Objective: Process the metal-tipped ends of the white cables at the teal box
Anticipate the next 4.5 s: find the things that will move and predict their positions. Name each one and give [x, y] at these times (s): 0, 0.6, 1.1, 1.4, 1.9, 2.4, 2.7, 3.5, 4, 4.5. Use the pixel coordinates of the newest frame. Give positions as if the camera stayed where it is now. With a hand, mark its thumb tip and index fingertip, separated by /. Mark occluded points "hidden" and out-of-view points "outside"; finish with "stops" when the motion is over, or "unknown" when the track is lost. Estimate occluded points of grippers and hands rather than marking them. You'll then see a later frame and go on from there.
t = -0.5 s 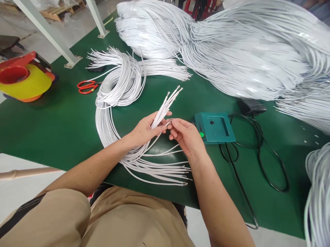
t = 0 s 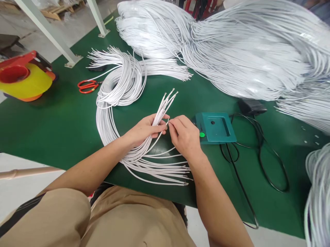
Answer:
left hand: [169, 126]/[169, 118] [168, 128]/[169, 120] [168, 128]/[167, 121] [167, 126]/[167, 121] [164, 123]/[168, 120] [170, 128]/[166, 124] [170, 127]/[164, 124] [169, 127]/[166, 120] [170, 128]/[173, 118] [170, 127]/[169, 118]
right hand: [171, 123]/[168, 127] [189, 124]/[182, 126] [194, 118]/[198, 107] [169, 129]/[166, 128] [158, 132]/[157, 139] [170, 119]/[169, 121] [172, 119]/[170, 121] [175, 117]/[170, 120] [173, 121]/[170, 124] [184, 123]/[180, 126]

